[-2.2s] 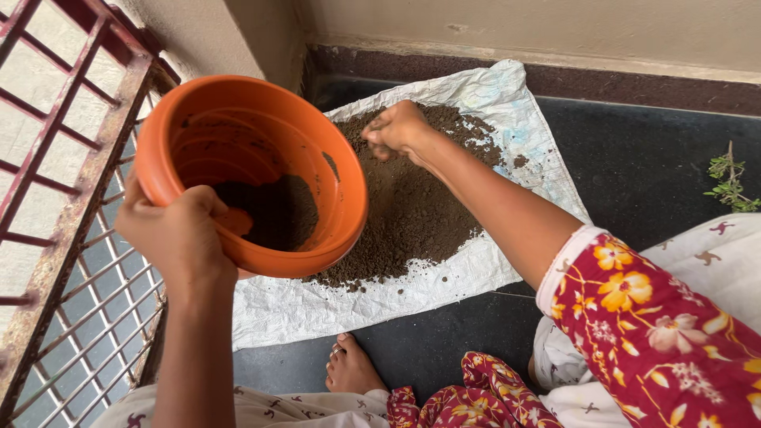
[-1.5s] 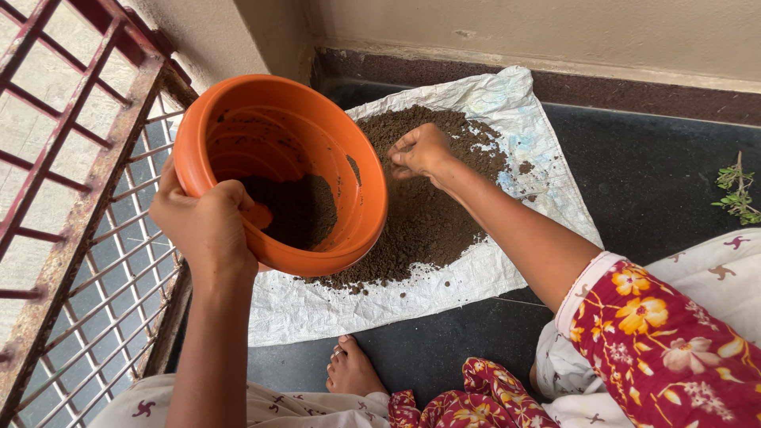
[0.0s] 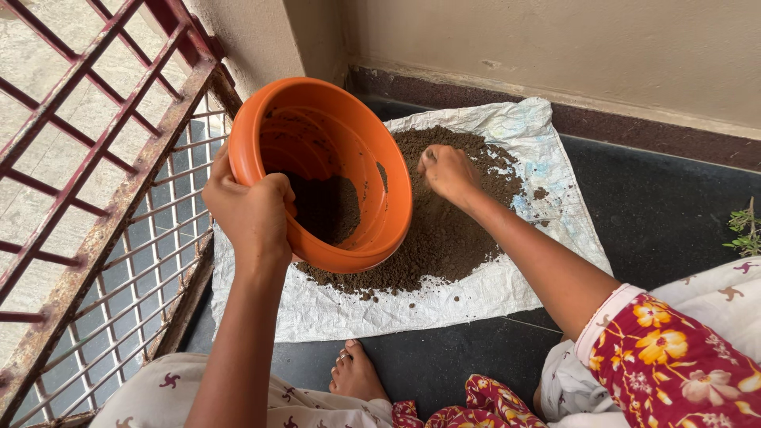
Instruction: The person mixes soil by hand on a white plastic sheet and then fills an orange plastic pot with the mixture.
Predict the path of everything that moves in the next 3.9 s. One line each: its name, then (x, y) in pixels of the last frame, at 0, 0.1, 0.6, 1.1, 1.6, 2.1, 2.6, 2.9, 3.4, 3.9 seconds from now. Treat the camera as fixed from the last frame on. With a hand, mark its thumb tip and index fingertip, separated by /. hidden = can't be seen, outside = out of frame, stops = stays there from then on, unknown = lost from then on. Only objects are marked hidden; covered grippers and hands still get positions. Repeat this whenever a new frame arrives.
orange plastic pot: (321, 175) (324, 174) (341, 178) (473, 155) (672, 187) (594, 155) stops
pile of brown soil: (422, 214) (424, 213) (437, 238) (437, 238) (437, 238) (437, 238) (437, 238) (405, 142) (383, 141) (393, 132)
left hand: (282, 188)/(252, 132) (285, 187)/(253, 130) (295, 183)/(264, 127) (341, 162)/(310, 139) (318, 221)/(303, 199) (321, 236)/(295, 209) (332, 219)/(299, 204) (319, 224)/(287, 215) (329, 208)/(308, 211) (360, 186)/(341, 203)
right hand: (425, 156)/(425, 172) (431, 165)/(415, 167) (420, 149)/(406, 158) (526, 133)/(525, 119) (673, 197)/(661, 194) (538, 193)/(523, 203) (451, 160)/(465, 150) (457, 170)/(475, 163) (433, 175)/(433, 173) (406, 177)/(390, 185)

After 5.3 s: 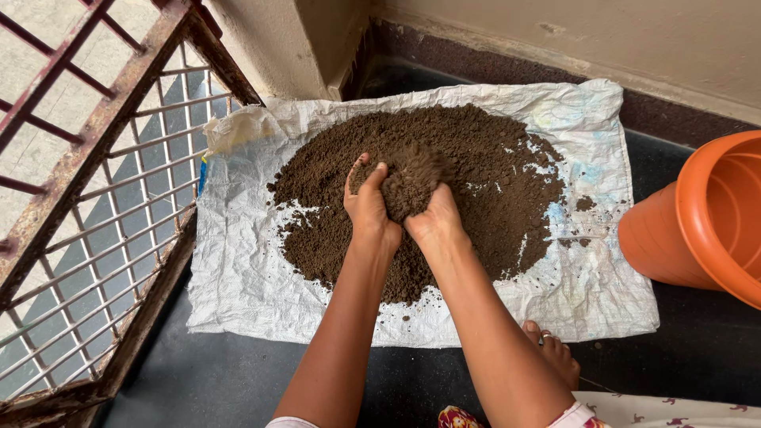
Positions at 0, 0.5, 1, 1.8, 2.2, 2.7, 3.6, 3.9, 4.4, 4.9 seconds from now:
pile of brown soil: (416, 196) (410, 202) (411, 206) (409, 207) (409, 214) (405, 203) (400, 197) (398, 195) (397, 191) (398, 188)
left hand: (383, 165)/(370, 154) (373, 174)/(384, 172) (375, 181)/(366, 170) (367, 182)/(358, 177) (348, 180)/(357, 180) (341, 201)/(344, 177) (324, 218)/(313, 206) (324, 214)/(303, 203) (348, 201)/(332, 189) (356, 188)/(345, 198)
right hand: (419, 166)/(408, 163) (436, 143)/(425, 151) (431, 164)/(419, 158) (435, 159)/(429, 148) (447, 149)/(440, 176) (427, 212)/(424, 187) (370, 247)/(358, 241) (417, 193)/(416, 171) (441, 183)/(445, 171) (406, 188)/(394, 187)

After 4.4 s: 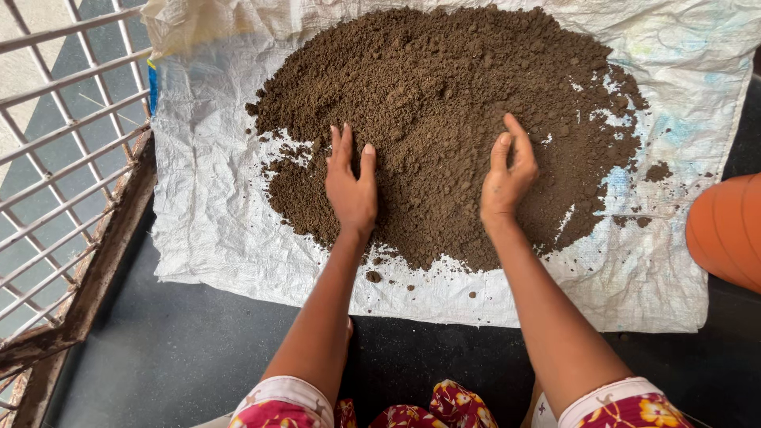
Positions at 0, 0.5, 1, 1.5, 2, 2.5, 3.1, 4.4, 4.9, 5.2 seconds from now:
pile of brown soil: (440, 136) (441, 131) (461, 156) (494, 157) (491, 211) (484, 219) (491, 216) (485, 194) (481, 199) (486, 211)
left hand: (370, 145)/(347, 123) (383, 126)/(364, 134) (419, 135)/(403, 120) (475, 92)/(442, 21) (457, 36)/(442, 10) (431, 70)/(476, 71) (477, 118)/(478, 94) (477, 110)/(500, 94) (503, 103)/(504, 97) (473, 101)/(491, 105)
right hand: (505, 130)/(512, 112) (456, 136)/(434, 126) (494, 149)/(458, 132) (563, 92)/(521, 76) (556, 64)/(514, 45) outside (589, 76)/(561, 94) (560, 84)/(548, 80) (597, 65)/(542, 121) (584, 98)/(554, 133)

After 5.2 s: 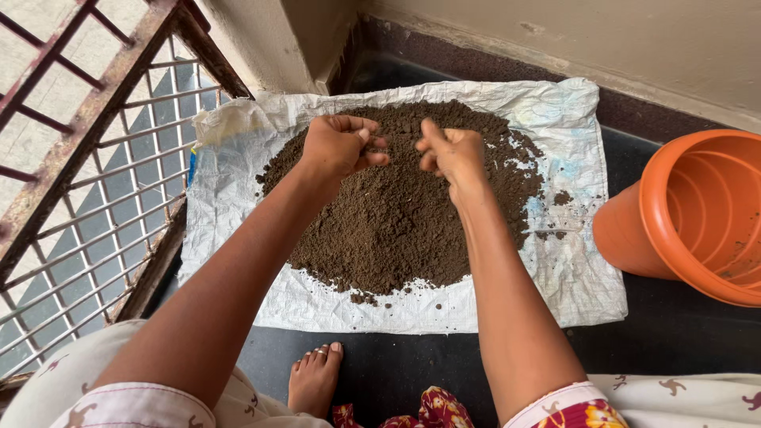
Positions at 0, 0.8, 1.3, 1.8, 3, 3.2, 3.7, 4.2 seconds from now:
pile of brown soil: (398, 196) (388, 183) (390, 193) (390, 195) (391, 186) (395, 187) (394, 200) (396, 169)
left hand: (364, 124)/(374, 125) (327, 269)/(284, 209) (355, 290)/(316, 235) (370, 252)/(343, 232) (337, 140)/(338, 129) (337, 141)/(337, 128) (299, 135)/(325, 145) (300, 168)/(299, 163)
right hand: (428, 125)/(422, 145) (418, 245)/(451, 190) (386, 275)/(413, 225) (382, 249)/(395, 216) (399, 104)/(410, 127) (408, 123)/(395, 111) (411, 152)/(408, 123) (361, 283)/(332, 264)

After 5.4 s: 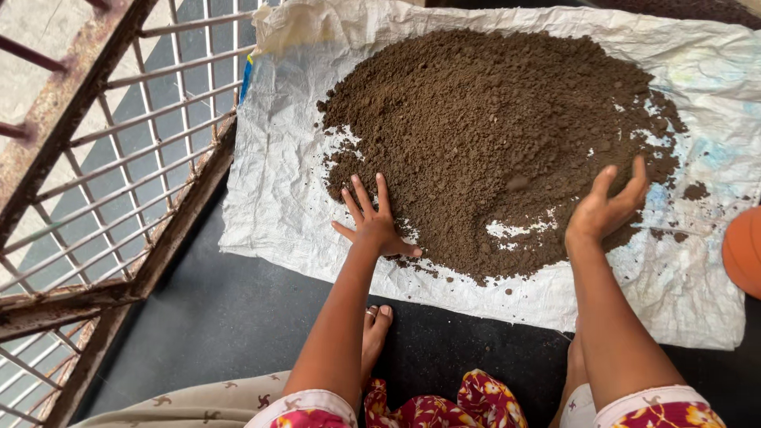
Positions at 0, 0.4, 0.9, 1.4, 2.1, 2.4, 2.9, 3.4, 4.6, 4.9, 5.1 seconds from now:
pile of brown soil: (487, 150) (486, 146) (478, 143) (478, 135) (476, 143) (472, 142) (480, 142) (491, 145) (530, 132) (514, 140) (511, 127)
right hand: (610, 162)/(637, 152) (559, 136)/(579, 134) (521, 129)/(555, 130) (544, 93)/(545, 98) (546, 67)/(552, 62) (512, 86)/(545, 83) (512, 130)/(505, 122) (521, 129)/(518, 115) (524, 119)/(518, 120) (525, 96)/(570, 113) (493, 146)/(535, 113)

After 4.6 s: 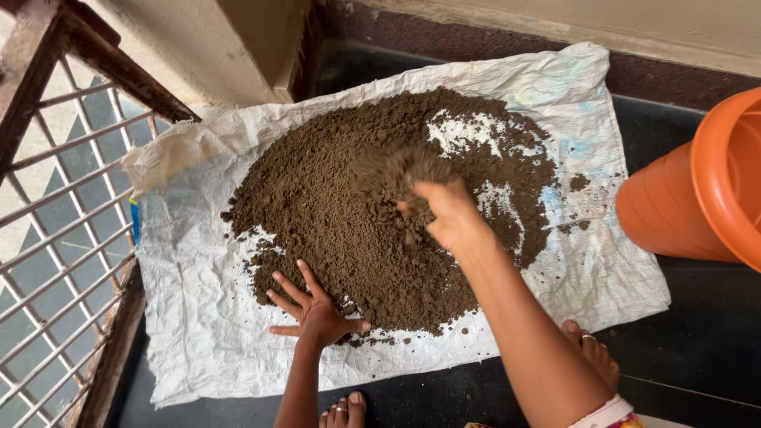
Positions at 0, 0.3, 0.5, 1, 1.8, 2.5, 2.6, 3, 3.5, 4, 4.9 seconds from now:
white plastic sheet: (395, 226) (395, 226) (395, 226) (395, 226) (395, 226) (395, 226) (395, 226) (395, 226) (395, 226) (424, 217) (413, 203)
pile of brown soil: (383, 212) (383, 215) (370, 209) (373, 204) (369, 211) (385, 258) (385, 258) (385, 258) (385, 258) (385, 258) (413, 219)
left hand: (372, 326)/(296, 264) (372, 329)/(295, 266) (371, 327)/(295, 264) (372, 327)/(298, 264) (372, 328)/(295, 264) (308, 275)/(303, 268) (285, 260)/(288, 253) (249, 236)/(300, 212) (222, 318)/(153, 347) (254, 267)/(250, 269) (224, 265)/(219, 264)
right hand: (405, 182)/(402, 183) (401, 161)/(447, 161) (392, 211)/(415, 172) (358, 279)/(349, 279) (375, 245)/(390, 183) (398, 229)/(409, 201) (405, 206)/(400, 201) (314, 274)/(300, 232) (323, 321)/(311, 286) (360, 293)/(352, 270) (595, 267)/(620, 243)

